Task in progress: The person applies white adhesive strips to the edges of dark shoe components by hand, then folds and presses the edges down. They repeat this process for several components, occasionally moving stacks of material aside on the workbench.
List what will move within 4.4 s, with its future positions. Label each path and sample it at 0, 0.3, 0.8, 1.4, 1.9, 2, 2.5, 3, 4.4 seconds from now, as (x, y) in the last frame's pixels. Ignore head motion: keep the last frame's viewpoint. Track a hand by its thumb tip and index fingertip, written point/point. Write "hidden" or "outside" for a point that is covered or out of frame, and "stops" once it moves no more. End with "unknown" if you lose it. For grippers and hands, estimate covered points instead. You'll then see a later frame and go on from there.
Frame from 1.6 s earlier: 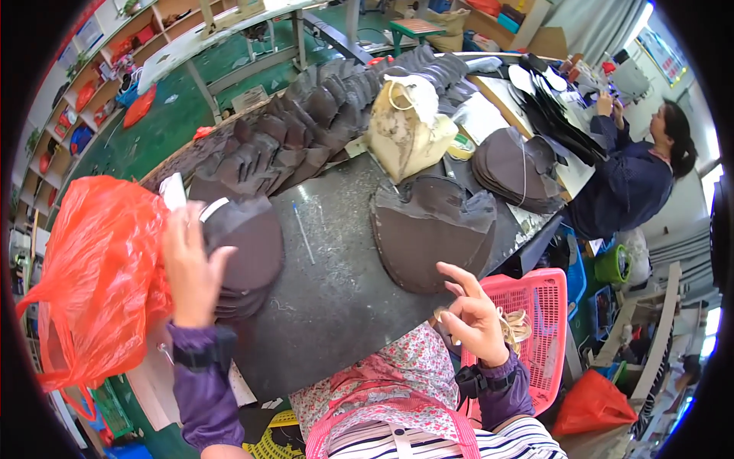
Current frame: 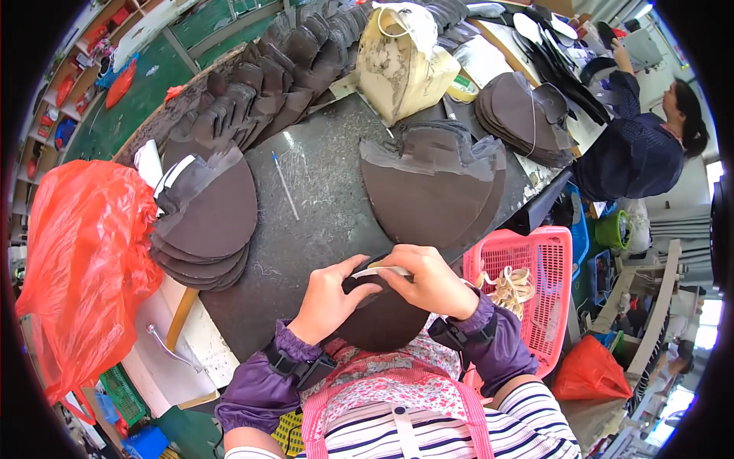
white adhesive strip with tan backing: (378, 271) (397, 271) (382, 263) (426, 244) (450, 258) (453, 257) (459, 251) (466, 254) (463, 187)
dark brown shoe upper: (378, 314) (380, 312) (378, 315) (213, 211) stops
left hand: (374, 282)/(365, 259) (368, 275)/(366, 261) (369, 298)/(369, 286) (280, 227)/(258, 185) (432, 262)/(430, 250) (429, 261)/(428, 253) (448, 255)/(446, 251) (453, 257)/(449, 257) (449, 189)/(446, 172)
right hand: (382, 273)/(379, 268) (392, 271)/(399, 257) (385, 278)/(394, 266) (443, 250)/(450, 255) (473, 287)/(475, 278) (483, 276)/(486, 266) (476, 267)/(476, 257) (503, 255)/(487, 250) (472, 195)/(465, 190)

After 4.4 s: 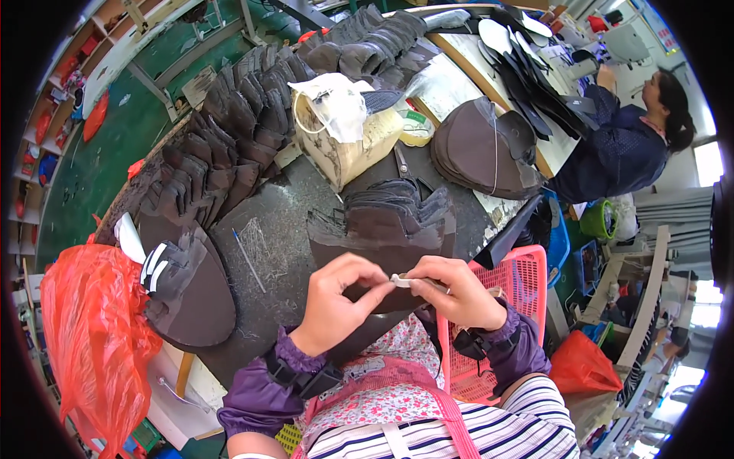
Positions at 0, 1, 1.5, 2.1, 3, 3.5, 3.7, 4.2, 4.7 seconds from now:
white adhesive strip with tan backing: (403, 281) (341, 328) (303, 328) (326, 316) (304, 321) (359, 354) (350, 337) (438, 258) (328, 324)
dark brown shoe upper: (378, 252) (332, 359) (319, 362) (320, 361) (315, 370) (187, 304) stops
dark brown shoe upper: hidden (390, 255) (390, 255) (390, 255) (390, 255) (390, 255) (390, 255) (395, 250) (335, 348)
left hand: (389, 285)/(385, 270) (311, 325)/(298, 308) (301, 336)/(298, 314) (296, 331)/(298, 319) (297, 343)/(299, 331) (208, 319)/(187, 300) (353, 346)/(344, 316) (382, 220)/(374, 199) (319, 326)/(307, 307)
right hand: (412, 286)/(405, 281) (353, 325)/(354, 320) (299, 332)/(298, 326) (318, 320)/(330, 298) (312, 329)/(315, 325) (352, 352)/(361, 353) (362, 349)/(369, 355) (443, 270)/(441, 268) (332, 323)/(331, 317)

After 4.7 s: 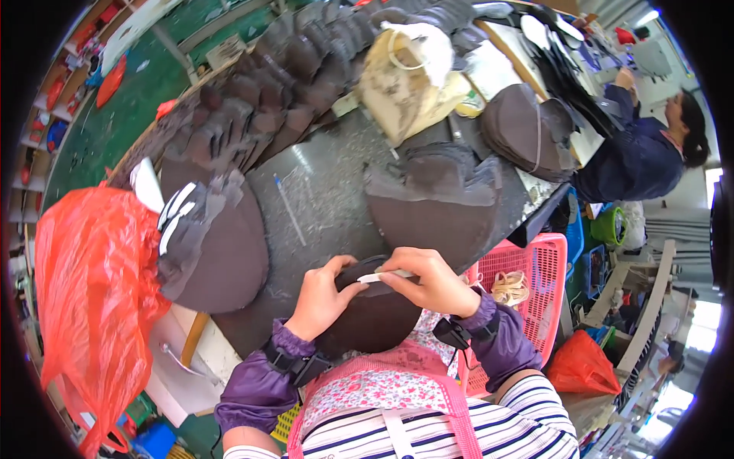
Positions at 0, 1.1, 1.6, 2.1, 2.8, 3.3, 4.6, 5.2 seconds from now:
white adhesive strip with tan backing: (382, 277) (368, 276) (410, 281) (477, 226) (461, 216) (459, 222) (436, 257) (438, 163)
dark brown shoe upper: (369, 313) (377, 322) (225, 235) (225, 235) hidden hidden hidden hidden
dark brown shoe upper: (432, 215) (432, 215) (432, 215) (432, 215) (424, 260) (423, 264) (254, 243) (254, 243)
dark brown shoe upper: hidden hidden hidden hidden hidden hidden (452, 195) (439, 216)
left hand: (364, 284)/(352, 262) (347, 321)/(352, 313) (201, 272)/(192, 249) (455, 229)/(458, 197) (436, 224)/(429, 204) (435, 220)/(431, 208) (434, 269)/(428, 245) (424, 178)/(414, 151)
right hand: (388, 276)/(386, 269) (370, 294)/(373, 289) (421, 267)/(427, 281) (484, 242)/(479, 242) (463, 218)/(462, 212) (451, 220)/(459, 213) (441, 266)/(440, 266) (450, 167)/(451, 164)

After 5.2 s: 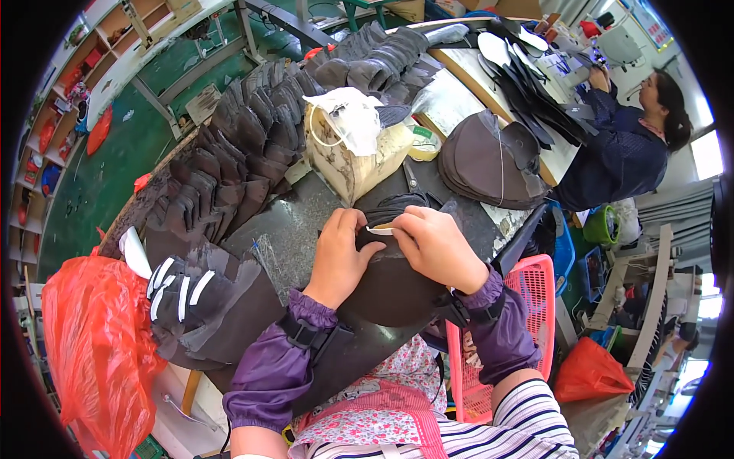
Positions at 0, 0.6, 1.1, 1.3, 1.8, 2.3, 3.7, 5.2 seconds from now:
white adhesive strip with tan backing: (383, 229) (426, 225) (434, 251) (395, 253) (395, 322) (392, 242) (413, 249) (409, 229)
dark brown shoe upper: (390, 281) (397, 281) (401, 299) (387, 319) (247, 312) (247, 312) (247, 312) hidden
dark brown shoe upper: hidden hidden hidden (364, 259) (364, 259) (391, 282) (402, 320) (236, 302)
dark brown shoe upper: hidden hidden hidden hidden hidden hidden (379, 256) (392, 278)
left hand: (376, 243)/(361, 219) (385, 238)/(375, 231) (387, 278)/(379, 273) (379, 310)/(372, 307) (264, 323)/(249, 304) (373, 250)/(361, 233) (391, 314)/(396, 305) (380, 234)/(371, 223)
right hand: (395, 233)/(397, 228) (421, 228)/(443, 209) (427, 246)/(458, 225) (406, 281)/(413, 267) (402, 314)/(411, 320) (401, 246)/(405, 247) (413, 273)/(418, 265) (404, 232)/(414, 223)

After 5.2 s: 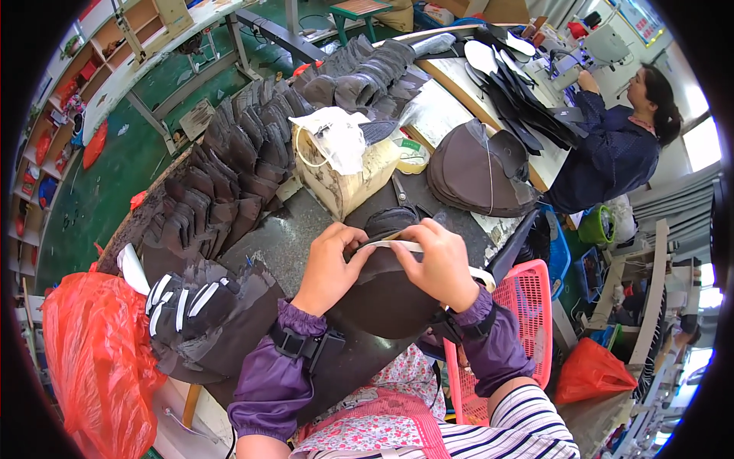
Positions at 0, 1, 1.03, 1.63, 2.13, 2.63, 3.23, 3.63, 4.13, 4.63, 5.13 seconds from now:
white adhesive strip with tan backing: (399, 244) (423, 307) (421, 321) (382, 261) (422, 257) (429, 277) (446, 404) (463, 385) (437, 343) (406, 335) (404, 319)
dark brown shoe upper: (384, 293) (246, 325) (246, 325) (246, 325) (246, 325) (246, 325) (246, 325) (246, 325) (246, 325) hidden hidden
dark brown shoe upper: hidden (390, 308) (390, 308) (388, 304) (395, 304) (395, 349) (408, 401) (406, 402) (334, 380) (254, 343) (254, 343)
left hand: (370, 251)/(362, 239) (251, 326)/(240, 309) (255, 324)/(243, 306) (367, 264)/(358, 248) (382, 273)/(379, 259) (386, 337)/(388, 324) (390, 423)/(385, 421) outside (305, 364)/(295, 358) (412, 346)/(407, 321) (406, 332)/(396, 309)
right hand: (394, 248)/(404, 238) (425, 304)/(423, 307) (418, 316)/(417, 318) (388, 267)/(391, 261) (422, 253)/(435, 246) (421, 301)/(420, 290) (426, 385)/(435, 382) (449, 424)/(460, 424) (418, 355)/(427, 343) (419, 332)/(417, 334) (411, 328)/(408, 324)

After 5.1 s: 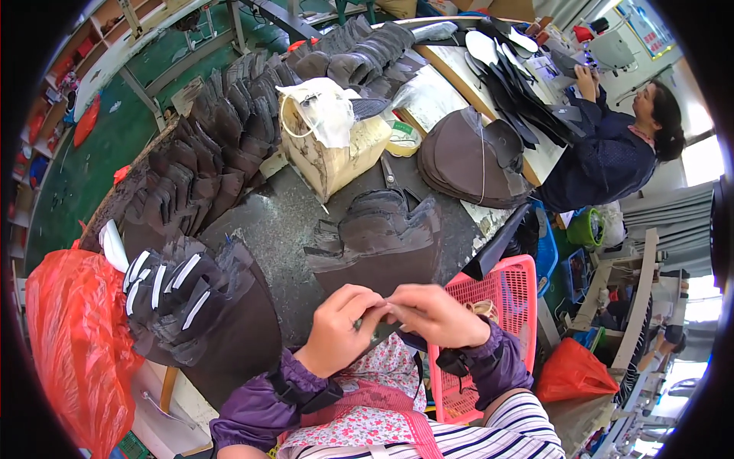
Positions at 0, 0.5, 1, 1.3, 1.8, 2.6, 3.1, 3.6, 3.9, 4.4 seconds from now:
white adhesive strip with tan backing: (387, 304) (359, 224) (400, 222) (396, 224) (403, 281) (372, 210) (414, 201) (430, 235) (429, 260) (414, 284)
dark brown shoe upper: (378, 250) (375, 272) (379, 273) (380, 292) (225, 308) stops
dark brown shoe upper: hidden hidden hidden hidden (378, 268) (380, 264) (388, 258) (402, 278) (406, 305) (276, 330)
left hand: (388, 318)/(378, 293) (359, 240)/(342, 217) (366, 235)/(361, 227) (375, 263)/(377, 253) (215, 312)/(205, 297) (367, 224)/(353, 200) (379, 213)/(370, 208) (392, 244)/(394, 233) (391, 274)/(393, 263) (227, 318)/(218, 302)
right hand: (393, 314)/(391, 310) (368, 225)/(371, 222) (395, 225)/(407, 209) (397, 244)/(407, 236) (422, 258)/(415, 266) (381, 214)/(385, 209) (413, 204)/(425, 191) (417, 235)/(425, 221) (419, 258)/(429, 254) (414, 269)/(421, 283)

